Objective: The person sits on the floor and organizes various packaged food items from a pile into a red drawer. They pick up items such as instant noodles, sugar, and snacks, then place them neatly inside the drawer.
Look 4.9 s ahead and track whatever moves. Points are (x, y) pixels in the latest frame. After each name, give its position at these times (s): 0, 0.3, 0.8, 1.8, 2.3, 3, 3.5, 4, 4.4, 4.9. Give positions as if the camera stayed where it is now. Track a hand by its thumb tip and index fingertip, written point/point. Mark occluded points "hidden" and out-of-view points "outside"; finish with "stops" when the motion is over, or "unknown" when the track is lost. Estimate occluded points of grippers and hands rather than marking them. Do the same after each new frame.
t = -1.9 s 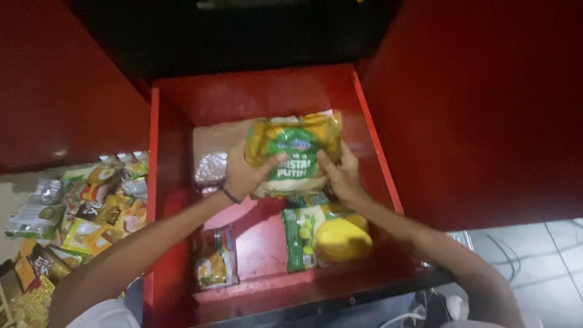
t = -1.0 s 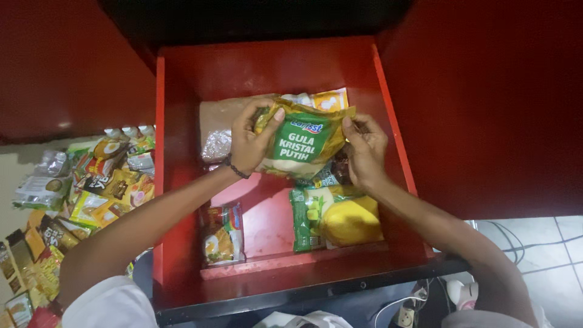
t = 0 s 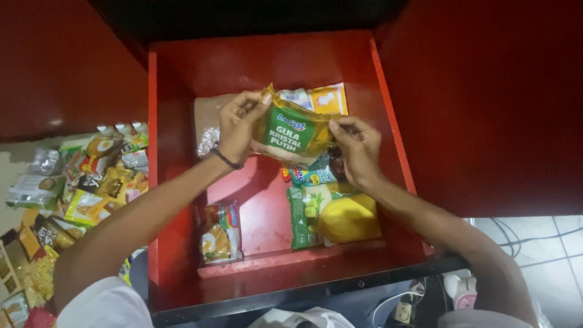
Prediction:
green and gold bag of white sugar: (291, 131) (284, 130) (294, 133) (307, 146) (301, 142) (312, 144) (275, 137) (295, 135) (303, 139) (319, 156)
left hand: (266, 100)/(270, 100) (264, 94)/(264, 96) (271, 106)/(269, 107) (296, 117)/(304, 111) (287, 109)/(302, 118) (285, 108)/(307, 126) (261, 121)/(294, 135) (279, 104)/(296, 109) (273, 97)/(279, 108) (293, 164)/(311, 125)
right hand: (332, 124)/(333, 124) (329, 131)/(328, 129) (346, 126)/(342, 126) (331, 140)/(328, 135) (332, 133)/(309, 137) (322, 141)/(317, 132) (309, 187)/(302, 141) (317, 160)/(316, 124) (328, 134)/(318, 129) (342, 134)/(327, 134)

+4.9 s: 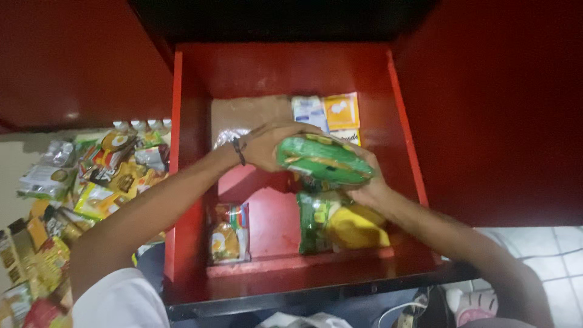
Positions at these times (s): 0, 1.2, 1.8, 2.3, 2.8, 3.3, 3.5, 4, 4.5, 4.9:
green and gold bag of white sugar: (323, 161) (317, 137) (314, 141) (316, 144) (320, 146) (314, 157) (309, 167) (315, 149) (307, 170) (305, 165)
left hand: (298, 169)/(317, 131) (301, 126)/(301, 111) (304, 125)/(305, 118) (307, 127)/(307, 123) (313, 142)/(312, 126) (305, 174)/(306, 150) (302, 184)/(308, 178) (265, 89)/(295, 101) (298, 130)/(298, 141) (297, 123)/(295, 139)
right hand: (347, 142)/(331, 141) (340, 137)/(327, 132) (345, 131)/(337, 123) (335, 139)/(332, 128) (332, 144)/(332, 131) (360, 134)/(321, 145) (339, 204)/(341, 164) (335, 167)/(348, 114) (320, 156)/(319, 157) (318, 150)/(314, 146)

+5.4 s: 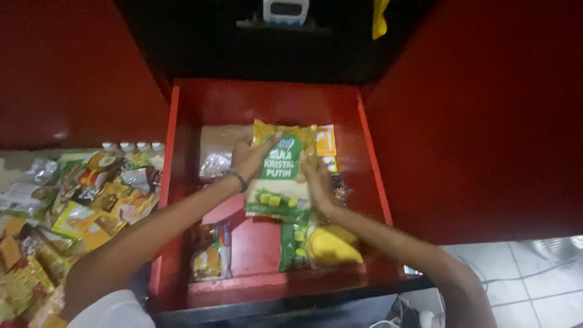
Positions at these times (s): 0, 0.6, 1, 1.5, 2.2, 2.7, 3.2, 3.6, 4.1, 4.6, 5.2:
green and gold bag of white sugar: (281, 170) (285, 158) (288, 165) (286, 166) (289, 175) (292, 177) (290, 153) (293, 147) (291, 171) (293, 140) (282, 128)
left hand: (278, 138)/(273, 149) (279, 136)/(272, 133) (283, 159)/(277, 135) (273, 136)/(274, 131) (264, 165)/(272, 116) (265, 171)/(269, 150) (267, 158)/(266, 143) (272, 149)/(270, 141) (284, 158)/(272, 167) (273, 110)/(284, 120) (231, 98)/(257, 95)
right hand: (301, 158)/(304, 160) (310, 156)/(309, 148) (314, 156)/(309, 154) (289, 171)/(302, 159) (316, 161)/(287, 165) (308, 177)/(275, 188) (325, 178)/(296, 178) (325, 162)/(300, 157) (309, 166)/(299, 163) (319, 139)/(314, 136) (305, 127)/(311, 109)

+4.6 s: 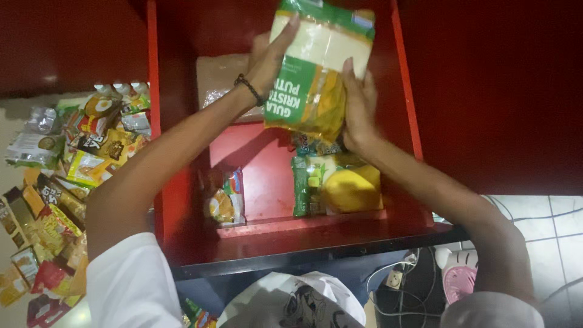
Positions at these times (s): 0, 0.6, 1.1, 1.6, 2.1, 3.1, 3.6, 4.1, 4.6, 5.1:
green and gold bag of white sugar: (317, 68) (303, 53) (320, 82) (317, 81) (318, 75) (319, 73) (325, 74) (328, 80) stops
left hand: (293, 26)/(306, 42) (239, 11)/(272, 8) (276, 68)/(281, 78) (284, 84)/(274, 82) (315, 71)/(304, 46) (319, 82)/(311, 53) (285, 77)/(272, 68) (242, 71)/(239, 72) (235, 75)/(233, 77) (271, 88)/(270, 87)
right hand: (351, 65)/(342, 63) (333, 50)/(341, 26) (347, 73)/(343, 58) (356, 43)/(355, 40) (316, 67)/(329, 51) (318, 72)/(327, 50) (308, 63)/(312, 41) (295, 79)/(299, 50) (290, 81)/(296, 60) (294, 81)/(298, 56)

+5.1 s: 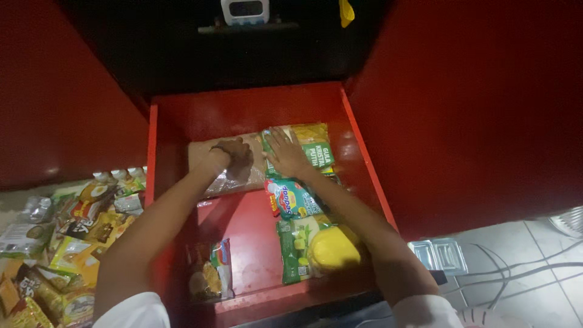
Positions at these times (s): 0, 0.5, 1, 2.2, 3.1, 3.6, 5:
small yellow sago pearl packet: (75, 307) (75, 307) (75, 307) (75, 307) (75, 307) (75, 307) (50, 310)
left hand: (247, 159)/(247, 158) (251, 171)/(246, 145) (264, 174)/(261, 146) (247, 158)/(241, 152) (46, 252)/(42, 255) (120, 268)/(88, 263) (90, 281)/(71, 278)
right hand: (265, 153)/(267, 132) (263, 152)/(265, 132) (298, 128)/(303, 126) (256, 152)/(256, 134) (79, 251)/(75, 239) (120, 250)/(117, 239) (110, 239)/(113, 230)

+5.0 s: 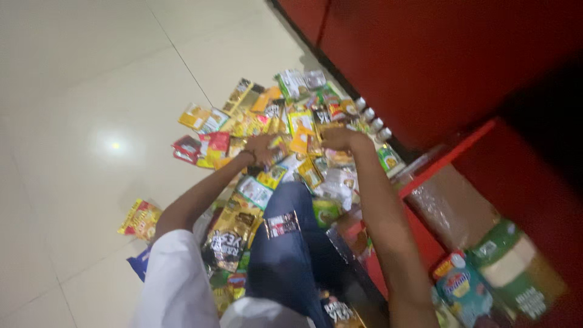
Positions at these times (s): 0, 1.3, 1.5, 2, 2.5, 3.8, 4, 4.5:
small yellow sago pearl packet: (276, 149) (275, 136) (296, 128) (511, 222) outside outside outside outside
left hand: (282, 148)/(276, 133) (279, 141)/(265, 127) (291, 127)/(275, 119) (414, 187)/(418, 172) (528, 279)/(530, 271) (530, 273)/(533, 264) (535, 269)/(529, 258) (545, 283)/(550, 277)
right hand: (322, 147)/(324, 142) (321, 132)/(322, 127) (315, 145)/(314, 134) (438, 215)/(437, 190) (579, 282)/(576, 282) (570, 314)/(568, 306) (564, 311)/(552, 302) (523, 294)/(523, 285)

